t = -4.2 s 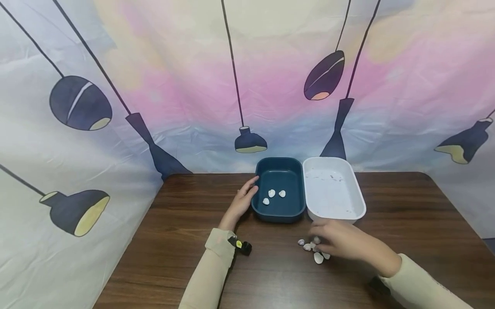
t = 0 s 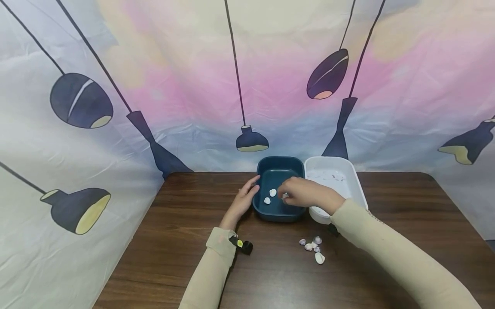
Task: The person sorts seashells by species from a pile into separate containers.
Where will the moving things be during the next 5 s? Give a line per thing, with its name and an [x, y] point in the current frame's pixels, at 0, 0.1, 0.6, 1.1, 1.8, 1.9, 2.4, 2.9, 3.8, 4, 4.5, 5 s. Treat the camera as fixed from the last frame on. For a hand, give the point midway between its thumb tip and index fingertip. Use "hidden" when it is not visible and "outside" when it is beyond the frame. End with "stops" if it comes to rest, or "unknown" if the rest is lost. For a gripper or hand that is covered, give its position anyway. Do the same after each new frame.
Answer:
white oval seashell: [285, 196] [284, 196] [277, 198] [274, 201] stops
right hand: [274, 201] [273, 200] [267, 201] [266, 205] [267, 204] [266, 205] [267, 204] [276, 206] [291, 223] [298, 228] [307, 248] [315, 264]

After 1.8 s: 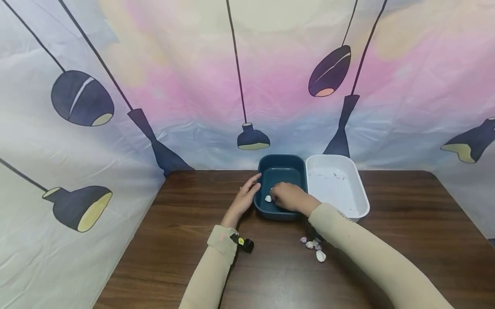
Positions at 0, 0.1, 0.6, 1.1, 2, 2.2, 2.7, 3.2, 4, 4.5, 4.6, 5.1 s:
white rounded seashell: [321, 256] [321, 256] [321, 256] [321, 256] [321, 256] [321, 256] [321, 256] [321, 257] [316, 256] [318, 252] [317, 250] [313, 238]
right hand: [268, 202] [267, 203] [268, 202] [277, 204] [292, 222] [299, 227] [308, 247] [317, 263] [316, 264] [316, 256] [316, 255] [304, 243]

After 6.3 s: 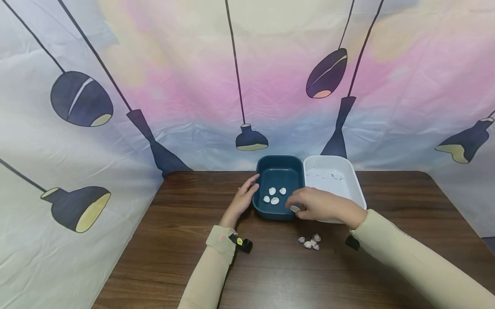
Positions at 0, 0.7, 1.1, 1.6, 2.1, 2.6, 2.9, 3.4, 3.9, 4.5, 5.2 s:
white rounded seashell: [295, 208] [286, 195] [287, 196] [285, 197] stops
right hand: [285, 212] [277, 198] [278, 199] [277, 201] [277, 202] [281, 198] [286, 201] [298, 207] [303, 230] [309, 240] [309, 238]

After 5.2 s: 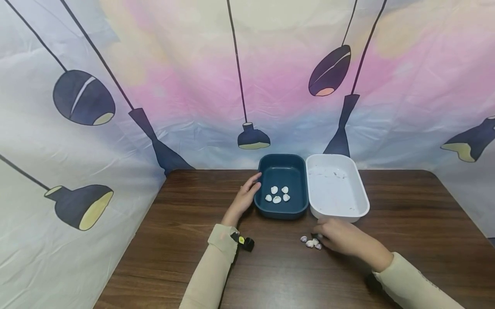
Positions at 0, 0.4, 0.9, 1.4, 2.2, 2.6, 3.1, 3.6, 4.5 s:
round purple-edged seashell: [319, 236] [323, 234] [324, 228] [326, 220] [326, 196] [322, 193] [317, 185] hidden hidden
right hand: [312, 238] [316, 237] [319, 237] [321, 222] [320, 202] [315, 197] [309, 188] [311, 188] [315, 191]

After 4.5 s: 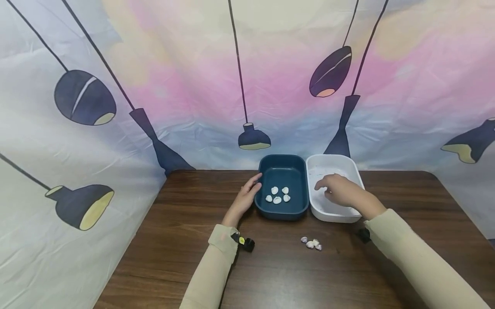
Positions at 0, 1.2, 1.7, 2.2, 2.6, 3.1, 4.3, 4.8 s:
small purple-tipped seashell: [319, 247] [319, 247] [319, 246] [320, 245] [324, 243] hidden [333, 202] [332, 193]
right hand: [316, 192] [310, 228] [308, 245] [310, 246] [315, 245] [317, 241] [325, 208] [324, 196]

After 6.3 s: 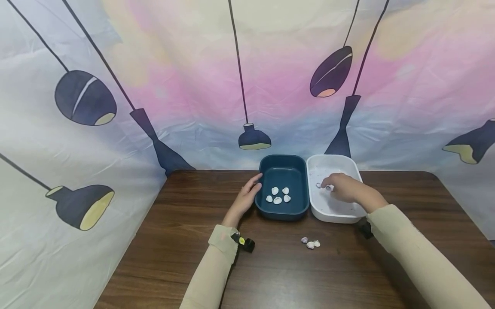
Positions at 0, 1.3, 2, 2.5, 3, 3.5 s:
right hand: [322, 190] [312, 221] [311, 243] [311, 247] [317, 245] [316, 242]

